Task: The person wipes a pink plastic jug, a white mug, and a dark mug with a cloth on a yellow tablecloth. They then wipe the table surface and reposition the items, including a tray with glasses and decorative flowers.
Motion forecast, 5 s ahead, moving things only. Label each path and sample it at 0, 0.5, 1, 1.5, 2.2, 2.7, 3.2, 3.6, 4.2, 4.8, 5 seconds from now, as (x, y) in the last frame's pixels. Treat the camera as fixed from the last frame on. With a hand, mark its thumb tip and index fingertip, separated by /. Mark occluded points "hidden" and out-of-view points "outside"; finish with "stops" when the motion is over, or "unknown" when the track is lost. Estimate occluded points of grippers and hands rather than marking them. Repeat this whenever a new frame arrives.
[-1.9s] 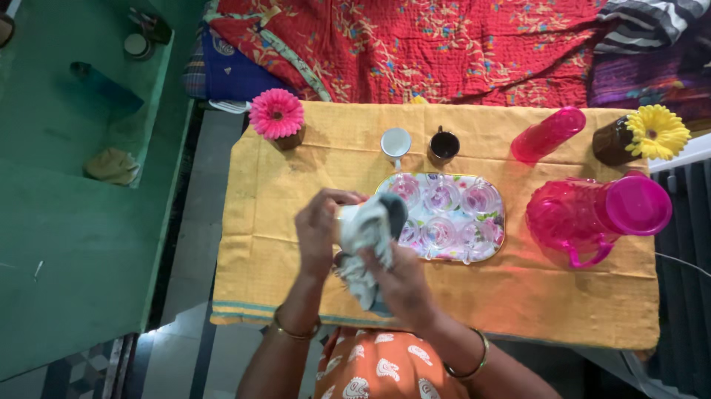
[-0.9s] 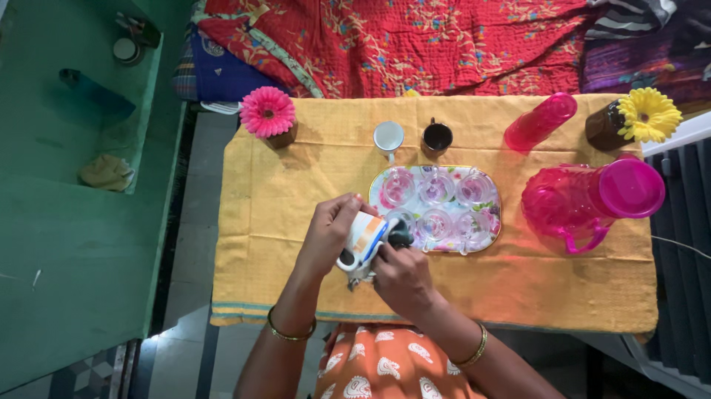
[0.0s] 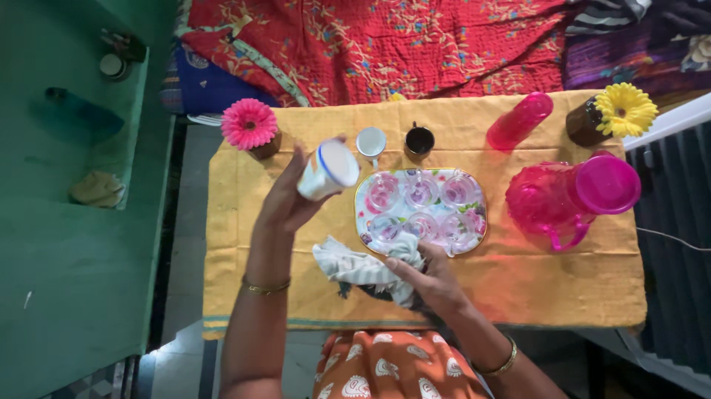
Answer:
white mug with blue rim: (328, 171) (447, 146) (450, 133) (450, 146) (463, 142) stops
grey and white cloth: (370, 272) (387, 272) (404, 270) (416, 293) (447, 290) (447, 290) (457, 287) (452, 286) (454, 284) (561, 275) (618, 296)
left hand: (297, 146)/(343, 141) (460, 145)/(454, 112) (462, 142)/(452, 139) (466, 161)/(452, 146) (364, 230)/(355, 217) (361, 231)/(351, 220) (362, 211)/(351, 198) (371, 197)/(376, 182) (355, 267)/(351, 265) (360, 243)/(346, 213) (360, 244)/(348, 213)
right hand: (388, 263)/(386, 260) (407, 264)/(410, 269) (405, 265)/(407, 264) (448, 265)/(443, 289) (476, 236)/(488, 229) (474, 235)/(486, 225) (497, 270)/(496, 251) (448, 209)/(449, 203) (477, 295)/(482, 281) (593, 292)/(601, 276) (603, 313)/(612, 301)

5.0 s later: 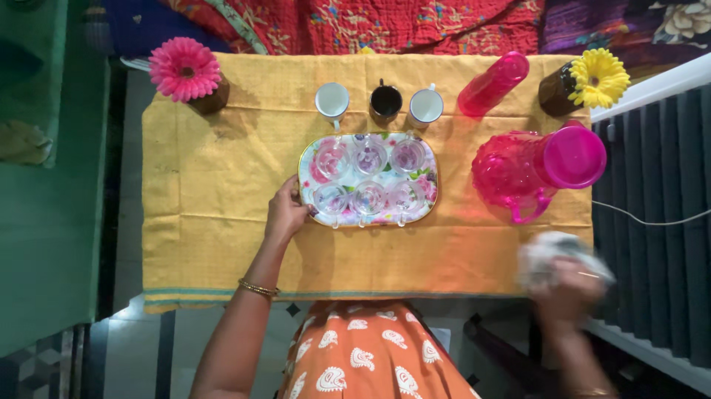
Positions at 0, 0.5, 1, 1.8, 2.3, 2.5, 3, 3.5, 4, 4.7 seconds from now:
grey and white cloth: (558, 257) (580, 271) (233, 138) (216, 245) (201, 207) (207, 184) (232, 61) (198, 78) (168, 299) (207, 159)
floral tray with glasses: (368, 180) (356, 166) stops
pink flower in brown vase: (189, 74) (189, 74) (189, 74) (189, 74) (189, 74) (188, 55) (131, 2) outside (143, 15) (183, 54)
left hand: (312, 208)/(300, 175) (285, 210)/(270, 185) (236, 189)/(217, 166) (179, 127)/(135, 94) (209, 80)/(150, 15) (207, 82)/(168, 23) (158, 34)/outside (146, 32)/outside (168, 49)/outside (201, 78)/(146, 6)
right hand: (543, 273)/(552, 262) (572, 259)/(583, 253) (238, 147)/(235, 122) (231, 263)/(216, 246) (179, 236)/(165, 221) (220, 201)/(206, 189) (215, 45)/(218, 38) (182, 78)/(192, 59) (173, 295)/(148, 294) (227, 185)/(204, 162)

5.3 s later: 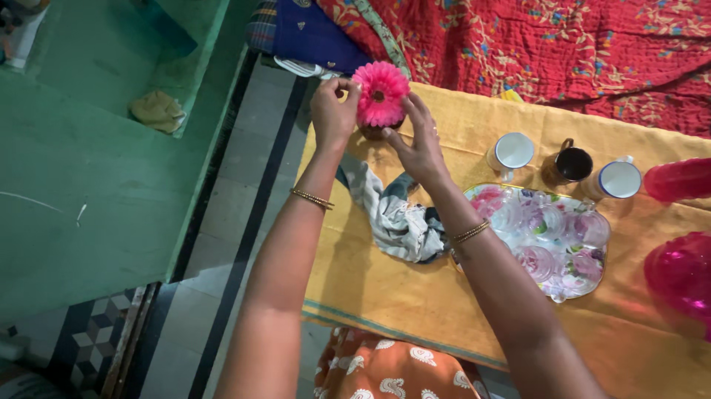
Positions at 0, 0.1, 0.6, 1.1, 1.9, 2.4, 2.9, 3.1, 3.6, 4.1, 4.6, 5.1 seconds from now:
grey and white cloth: (400, 222) (400, 222) (403, 185) (422, 118) (418, 160) (400, 184) (465, 301) (600, 337) (597, 346) (616, 359) (710, 386) (708, 388)
floral tray with glasses: (531, 241) (531, 241) (531, 241) (531, 241) (531, 241) (531, 241) (531, 241) (531, 241) (525, 254) (528, 257) (525, 252) (525, 252)
pink plastic jug: (681, 277) (681, 277) (681, 277) (681, 277) (681, 277) (681, 277) (681, 277) (681, 277) (681, 277) (681, 277) (697, 289) (690, 293)
left hand: (359, 84)/(352, 88) (357, 85)/(349, 89) (389, 100)/(380, 73) (371, 96)/(371, 75) (388, 131)/(384, 100) (395, 128)/(388, 102) (447, 211)/(442, 189) (457, 240)/(446, 212) (453, 247)/(453, 216) (461, 244)/(453, 214) (547, 246)/(551, 211) (685, 232)/(685, 174)
right hand: (387, 132)/(405, 94) (390, 137)/(411, 97) (424, 197)/(414, 183) (429, 130)/(434, 110) (428, 163)/(432, 135) (381, 208)/(386, 171) (466, 330)/(461, 321) (589, 330)/(593, 319) (584, 292)/(591, 292) (617, 323)/(621, 320) outside (703, 363)/outside

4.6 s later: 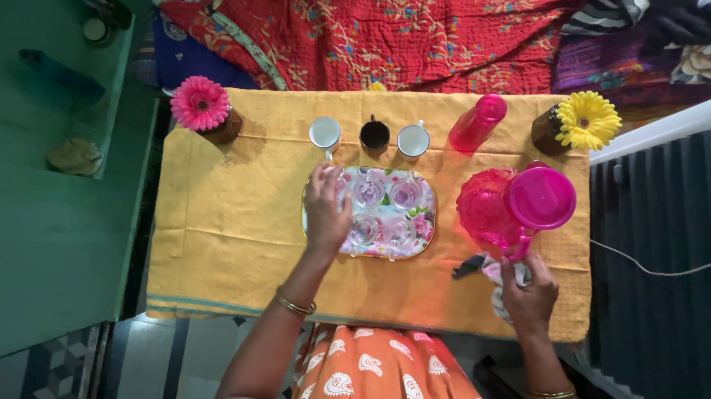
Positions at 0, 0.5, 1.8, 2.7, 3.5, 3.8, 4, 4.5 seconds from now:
grey and white cloth: (497, 279) (496, 282) (498, 212) (482, 189) (446, 221) (477, 175) (473, 172) (454, 227)
pink plastic bottle: (478, 123) (478, 123) (258, 113) (273, 118) stops
pink plastic jug: (514, 207) (505, 211) (522, 134) (508, 110) stops
left hand: (348, 194)/(339, 163) (468, 160)/(451, 112) (283, 129)/(250, 114) (296, 144)/(255, 127) (378, 141)/(373, 108) (380, 144)/(370, 102) (376, 143)/(366, 98) (304, 180)/(299, 164)
right hand: (502, 259)/(514, 255) (493, 263)/(508, 266) (499, 195)/(513, 189) (479, 164)/(493, 158) (436, 195)/(444, 192) (415, 154)/(417, 139) (414, 147)/(416, 139) (443, 212)/(453, 207)

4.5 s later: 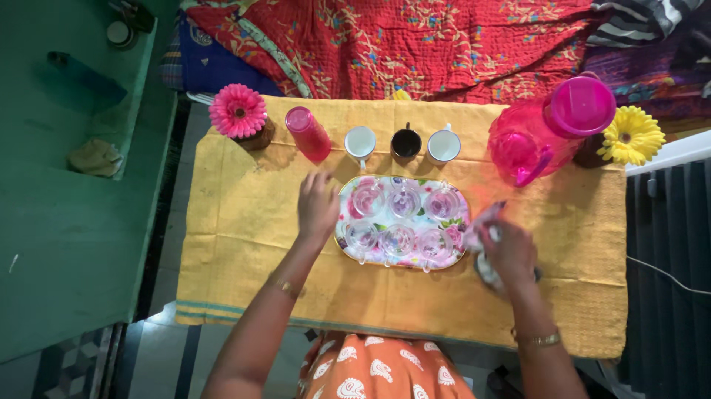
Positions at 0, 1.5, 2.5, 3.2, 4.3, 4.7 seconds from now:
grey and white cloth: (485, 244) (564, 211) (657, 206) (624, 205) (650, 219) (694, 222)
yellow flower in brown vase: (623, 139) (630, 138) (682, 143) (676, 142) (710, 147) (710, 163)
left hand: (336, 190)/(331, 175) (383, 218)/(381, 194) (624, 159)/(647, 135) (611, 158)/(630, 129) (674, 188)/(682, 113) (657, 193)/(670, 132)
right hand: (477, 228)/(487, 223) (578, 162)/(632, 148) (702, 197)/(705, 203) (561, 201)/(584, 171) (629, 204)/(640, 198) (672, 218)/(687, 210)

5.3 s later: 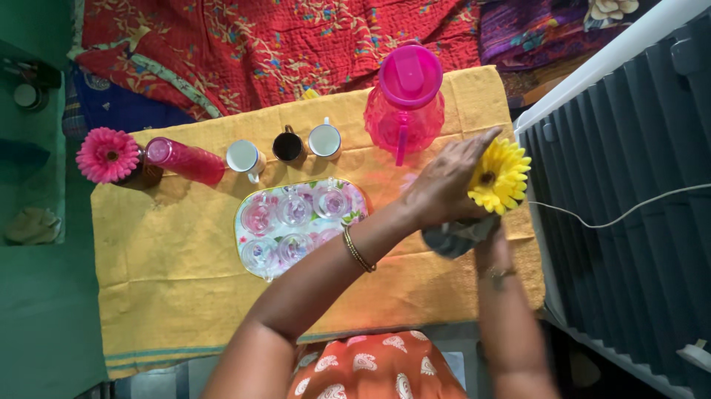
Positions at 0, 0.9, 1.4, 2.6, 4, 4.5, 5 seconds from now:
grey and white cloth: (458, 233) (470, 220) (468, 221) (458, 226) (452, 214) (369, 258) (368, 259)
yellow flower in brown vase: (494, 177) (513, 122) (517, 111) (466, 108) stops
left hand: (486, 215)/(494, 125) (505, 147)/(506, 79) (516, 144)/(510, 73) (412, 129)/(362, 79) (244, 238)/(221, 219) (244, 243)/(233, 231) (249, 244)/(243, 229)
right hand: (496, 170)/(476, 151) (498, 192)/(492, 194) (484, 193)/(490, 193) (453, 118)/(493, 75) (464, 216)/(466, 201) (374, 234)/(384, 224) (377, 238)/(385, 225)

